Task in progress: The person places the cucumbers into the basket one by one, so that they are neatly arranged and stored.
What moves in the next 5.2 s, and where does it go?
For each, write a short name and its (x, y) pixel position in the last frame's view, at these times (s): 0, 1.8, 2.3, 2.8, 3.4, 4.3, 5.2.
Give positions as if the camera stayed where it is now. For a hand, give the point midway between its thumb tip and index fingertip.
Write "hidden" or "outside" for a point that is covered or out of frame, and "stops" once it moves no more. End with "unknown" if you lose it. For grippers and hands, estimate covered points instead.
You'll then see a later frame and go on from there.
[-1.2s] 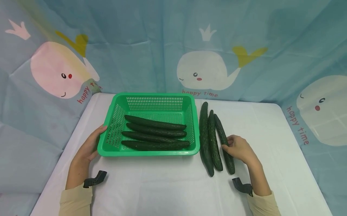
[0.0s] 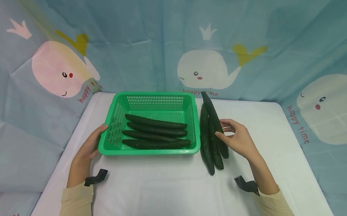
dark green cucumber: (216, 124) (162, 103) (149, 103) (156, 116) stops
right hand: (215, 127) (167, 106) (155, 105) (159, 102) (180, 107) (202, 116) (212, 129)

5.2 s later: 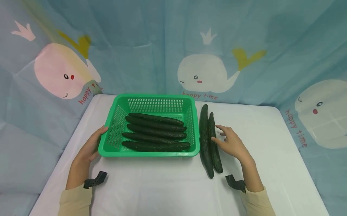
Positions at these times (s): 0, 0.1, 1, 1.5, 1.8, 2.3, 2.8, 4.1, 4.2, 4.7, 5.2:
dark green cucumber: (213, 143) (213, 143) (213, 143) (213, 143) (214, 143) (217, 143) (217, 143) (221, 141) stops
right hand: (211, 132) (212, 133) (210, 140) (211, 142) (212, 143) (215, 142) (213, 141) (218, 141) (218, 142) (219, 141) (220, 139)

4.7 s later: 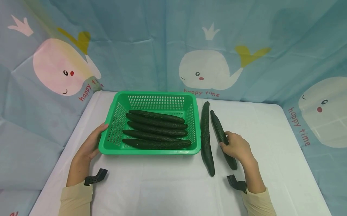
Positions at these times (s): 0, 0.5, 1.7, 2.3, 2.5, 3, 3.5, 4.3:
dark green cucumber: (222, 140) (224, 139) (207, 113) (185, 104) (177, 103) (161, 101) (153, 104) (156, 109)
right hand: (221, 139) (222, 138) (208, 118) (190, 110) (183, 107) (167, 103) (159, 104) (176, 103)

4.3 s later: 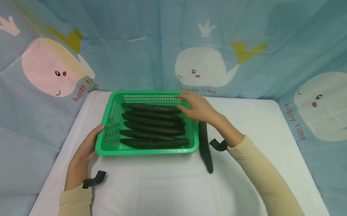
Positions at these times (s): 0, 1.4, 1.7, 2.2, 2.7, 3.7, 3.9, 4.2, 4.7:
long dark green cucumber: (203, 137) (203, 137) (203, 137) (204, 136) (206, 137) (210, 137) (212, 137) (215, 137) (215, 130)
right hand: (173, 102) (202, 120) (201, 125) (198, 131) (203, 132) (207, 133) (209, 132) (211, 132) (213, 128)

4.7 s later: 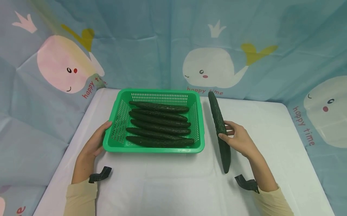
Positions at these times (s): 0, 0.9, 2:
long dark green cucumber: (222, 131) (194, 113) hidden
right hand: (219, 128) (192, 114) unknown

